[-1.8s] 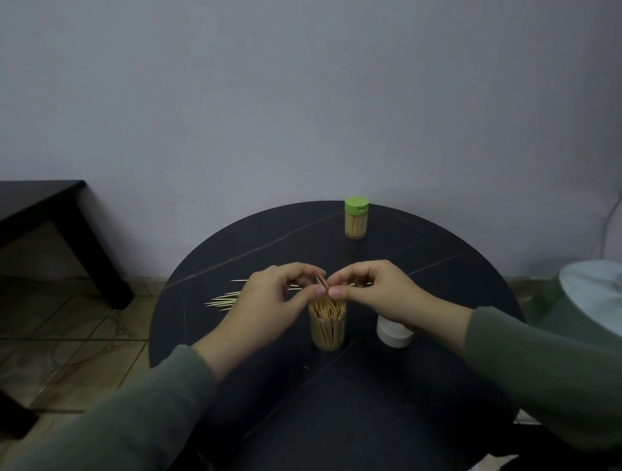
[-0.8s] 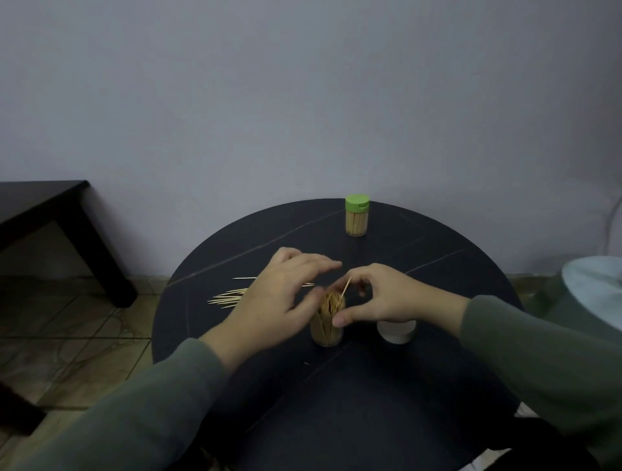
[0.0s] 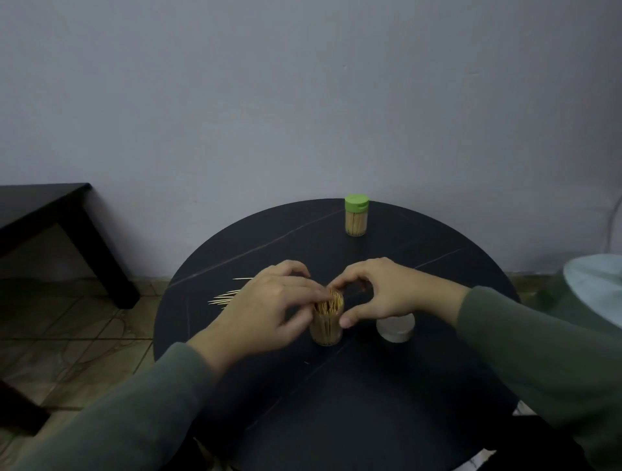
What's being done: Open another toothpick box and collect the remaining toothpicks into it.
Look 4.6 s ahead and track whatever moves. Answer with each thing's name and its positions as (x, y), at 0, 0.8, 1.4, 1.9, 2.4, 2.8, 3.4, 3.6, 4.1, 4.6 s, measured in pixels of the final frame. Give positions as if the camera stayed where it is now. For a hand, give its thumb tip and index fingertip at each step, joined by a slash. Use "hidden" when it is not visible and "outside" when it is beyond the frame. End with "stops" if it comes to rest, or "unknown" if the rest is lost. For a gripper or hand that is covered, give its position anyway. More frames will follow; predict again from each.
bunch of loose toothpicks: (225, 298) (261, 298) (260, 294) (267, 288) (285, 284) (304, 283) (302, 284) (304, 284) (315, 280) (319, 282)
small bunch of toothpicks: hidden hidden hidden hidden hidden hidden hidden hidden (287, 276) (290, 251)
left hand: (310, 303)/(332, 294) (259, 307)/(254, 291) (245, 298)/(249, 286) (257, 294)/(253, 267) (275, 283)/(283, 278) (288, 291)/(287, 275) (288, 279)/(289, 276) (287, 281)/(286, 270) (276, 279)/(283, 274) (291, 248)/(307, 251)
right hand: (334, 319)/(320, 290) (340, 277)/(340, 279) (266, 306)/(263, 283) (275, 286)/(277, 282) (294, 280)/(289, 274) (317, 282)/(303, 264) (313, 275)/(310, 272) (317, 274)/(312, 275) (322, 270)/(316, 267) (328, 253)/(319, 250)

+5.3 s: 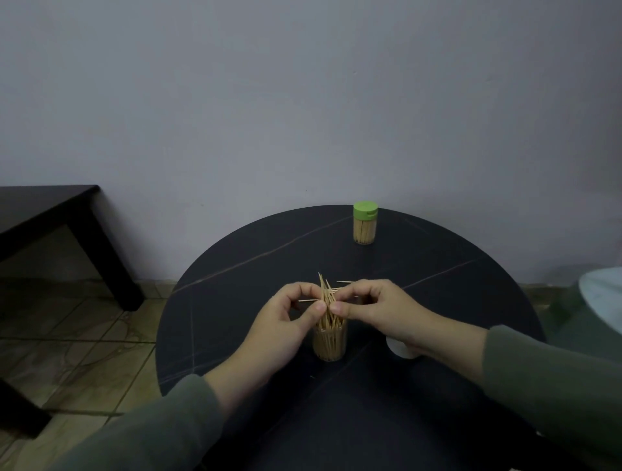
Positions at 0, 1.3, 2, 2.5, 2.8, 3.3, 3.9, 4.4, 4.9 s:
bunch of loose toothpicks: (327, 292) (327, 292) (327, 292) (327, 292) (320, 294) (330, 290) (336, 294) (314, 266) (313, 276)
small bunch of toothpicks: hidden hidden hidden hidden hidden hidden hidden (350, 267) (336, 275)
left hand: (323, 303)/(328, 294) (330, 325)/(336, 305) (335, 339)/(342, 306) (274, 330)/(272, 327) (296, 308)/(300, 309) (319, 293)/(322, 285) (319, 295)/(317, 279) (303, 271)/(310, 274) (318, 286)/(333, 288)
right hand: (328, 309)/(323, 302) (333, 335)/(321, 300) (334, 334)/(324, 305) (345, 307)/(338, 298) (338, 296)/(336, 293) (343, 282)/(339, 276) (356, 286)/(356, 276) (355, 268)/(348, 268) (330, 280)/(318, 285)

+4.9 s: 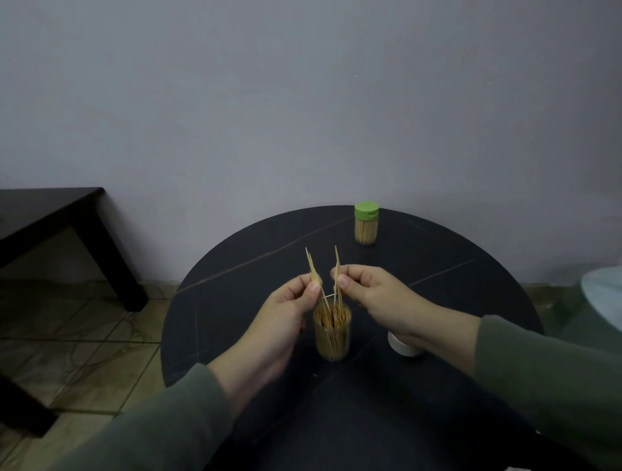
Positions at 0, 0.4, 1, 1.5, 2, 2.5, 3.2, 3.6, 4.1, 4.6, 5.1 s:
clear toothpick box: (332, 334) (332, 334) (334, 330) (337, 330) (336, 329) (337, 328) (334, 321) (333, 311) (337, 304) (341, 293) (358, 277)
bunch of loose toothpicks: (315, 275) (330, 297) hidden hidden hidden hidden hidden hidden hidden hidden hidden
small bunch of toothpicks: (338, 274) (333, 297) hidden hidden hidden hidden hidden hidden hidden hidden hidden
left hand: (321, 285)/(335, 286) (330, 309)/(333, 309) (337, 324)/(345, 273) (339, 339)/(346, 295) (339, 329)/(343, 296) (344, 334)/(351, 298) (346, 340)/(340, 301) (345, 326)/(339, 292) (351, 317)/(344, 285) (350, 312)/(323, 286) (408, 350)/(402, 327)
right hand: (332, 278)/(320, 283) (329, 303)/(324, 300) (337, 336)/(325, 292) (333, 342)/(327, 310) (331, 342)/(327, 309) (332, 342)/(327, 310) (332, 287)/(324, 278) (336, 276)/(333, 273) (337, 281)/(333, 278) (341, 298)/(341, 273) (355, 277)/(362, 258)

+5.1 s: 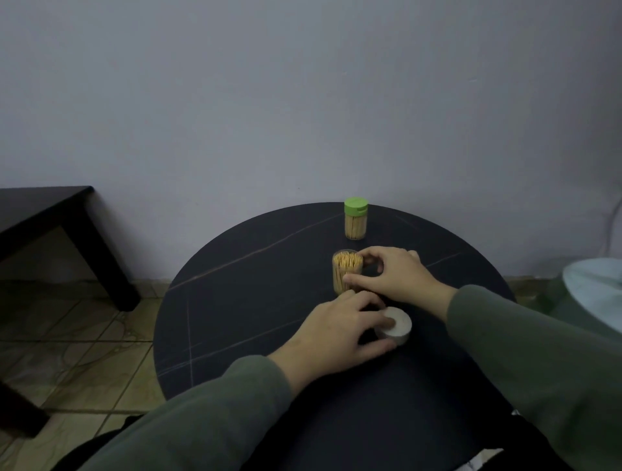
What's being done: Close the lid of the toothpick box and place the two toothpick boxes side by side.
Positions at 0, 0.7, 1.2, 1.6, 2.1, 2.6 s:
clear toothpick box: (347, 272) (338, 289) (335, 289) (335, 289) (328, 253) (322, 211)
white round lid: (394, 325) (338, 263) (334, 264) (332, 266) (326, 235) (321, 193)
green-lidded toothpick box: (356, 218) (356, 218) (356, 218) (356, 218) (356, 218) (344, 203)
left hand: (393, 339)/(388, 319) (347, 275)/(344, 253) (345, 276)/(341, 251) (348, 274)/(337, 247) (341, 254)/(319, 237) (331, 211)/(317, 204)
right hand: (343, 271)/(351, 253) (336, 279)/(340, 261) (333, 280)/(340, 264) (334, 283)/(339, 267) (354, 236)/(371, 210) (340, 210)/(351, 201)

